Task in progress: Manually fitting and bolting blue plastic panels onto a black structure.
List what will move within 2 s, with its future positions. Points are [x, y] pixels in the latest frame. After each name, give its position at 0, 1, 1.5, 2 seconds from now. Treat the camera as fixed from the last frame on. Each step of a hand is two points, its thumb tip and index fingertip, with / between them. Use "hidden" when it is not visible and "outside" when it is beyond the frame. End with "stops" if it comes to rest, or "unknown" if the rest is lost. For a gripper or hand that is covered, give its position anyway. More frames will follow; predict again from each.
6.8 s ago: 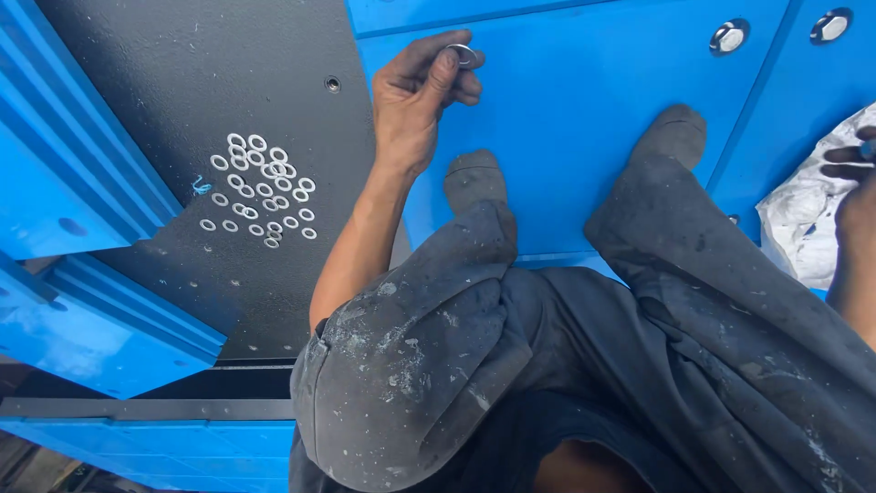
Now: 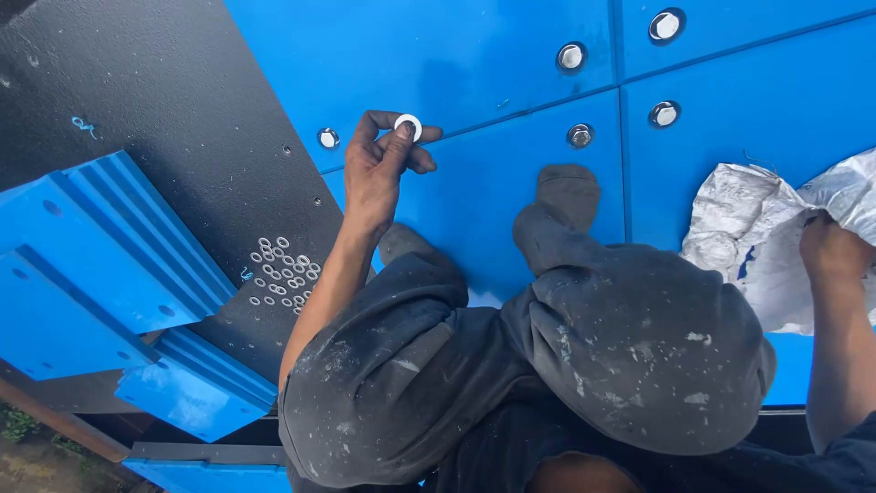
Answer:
silver flat washer: [408, 127] outside outside outside
crumpled white sack: [773, 246] [849, 223] [718, 222] [718, 222]
left hand: [399, 126]/[404, 124] outside outside outside
right hand: [834, 204]/[837, 209] [806, 214]/[821, 206] unknown

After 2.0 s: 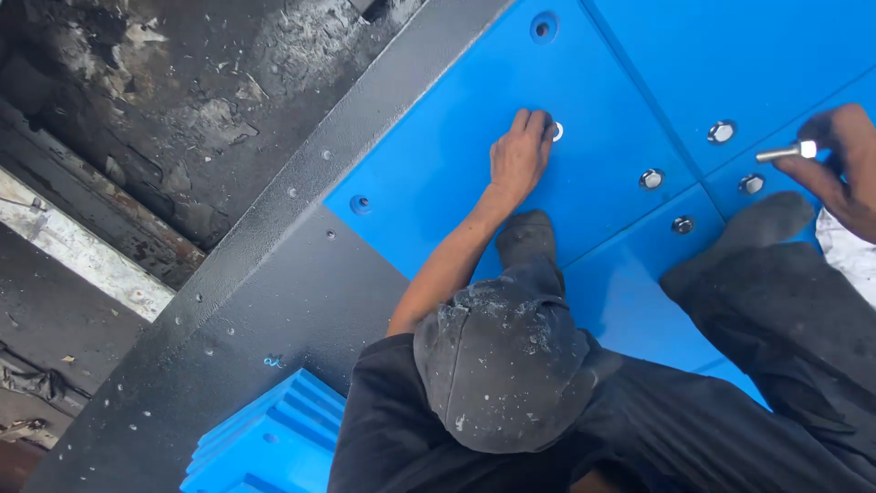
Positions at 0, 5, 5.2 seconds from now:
silver hex bolt: [787, 152] [573, 106] [573, 106]
left hand: [552, 133]/[545, 128] [618, 425]/[649, 390] [600, 403]/[629, 381]
right hand: [749, 165]/[779, 144] outside [676, 81]/[669, 56]

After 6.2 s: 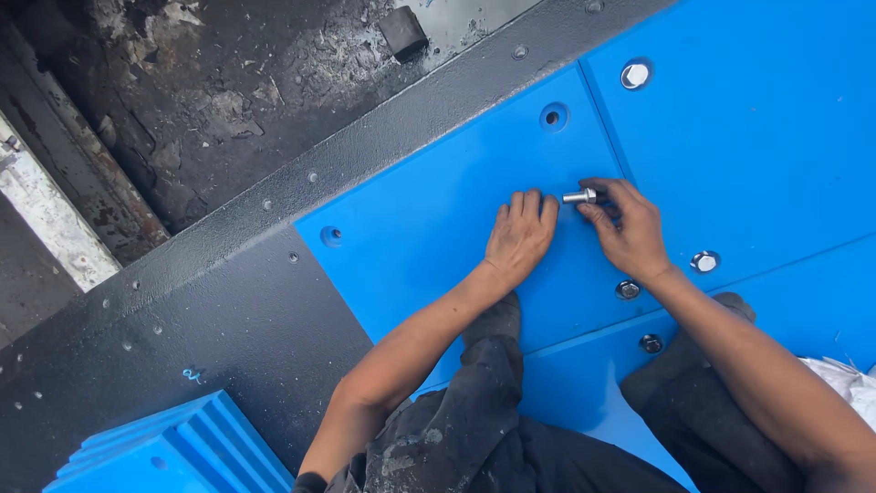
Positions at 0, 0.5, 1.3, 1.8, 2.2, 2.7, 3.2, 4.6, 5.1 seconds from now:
silver flat washer: [536, 204] [529, 198] [547, 121] [543, 117] [544, 118] hidden hidden hidden hidden
silver hex bolt: [580, 197] [540, 198] [544, 121] [533, 115] [535, 116] [544, 117] [546, 115] stops
left hand: [543, 220]/[547, 211] [521, 195]/[529, 197] [466, 141]/[450, 110] [469, 140]/[451, 117] [469, 143]/[453, 118] [469, 144]/[453, 118] [471, 143]/[457, 115] [308, 376]/[292, 377] [358, 437]/[344, 444]
right hand: [582, 207]/[584, 185] [545, 213]/[552, 188] [564, 130]/[549, 106] [555, 124]/[550, 111] [565, 120]/[560, 109] [545, 135]/[580, 111] [541, 129]/[567, 107] outside unknown

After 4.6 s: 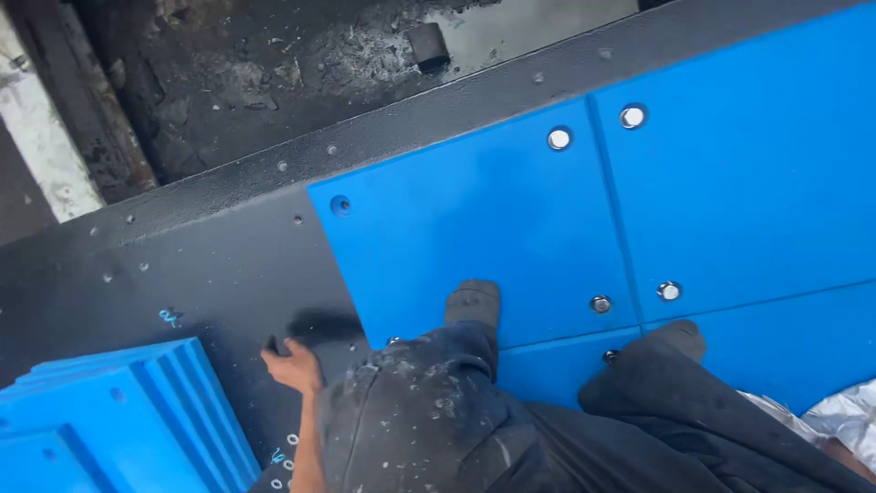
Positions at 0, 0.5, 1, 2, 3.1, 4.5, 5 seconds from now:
silver flat washer: hidden hidden hidden [351, 279] [324, 214] hidden hidden
silver hex bolt: hidden hidden hidden [349, 275] [324, 212] [345, 201] [344, 204]
left hand: [278, 338]/[261, 336] [310, 409]/[293, 414] [317, 420]/[307, 426] [352, 288]/[348, 278] [348, 252]/[315, 248] stops

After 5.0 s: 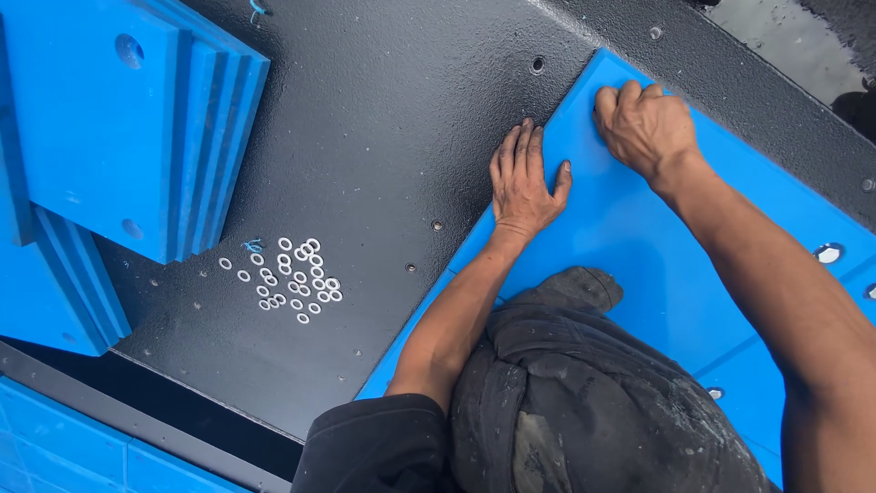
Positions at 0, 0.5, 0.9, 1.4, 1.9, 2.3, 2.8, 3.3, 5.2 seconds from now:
left hand: [565, 166]/[536, 129] [565, 165]/[536, 128] [565, 165]/[536, 128] [561, 168]/[534, 130] [558, 165]/[529, 129] [545, 171]/[517, 135] [486, 225]/[470, 205] [462, 273]/[431, 262] [281, 182]/[273, 187]
right hand: [607, 115]/[623, 109] [619, 119]/[636, 95] [615, 114]/[631, 102] [633, 99]/[656, 106] [625, 115]/[618, 98] [623, 117]/[624, 107] [409, 67]/[402, 53] outside [116, 195]/[65, 189]

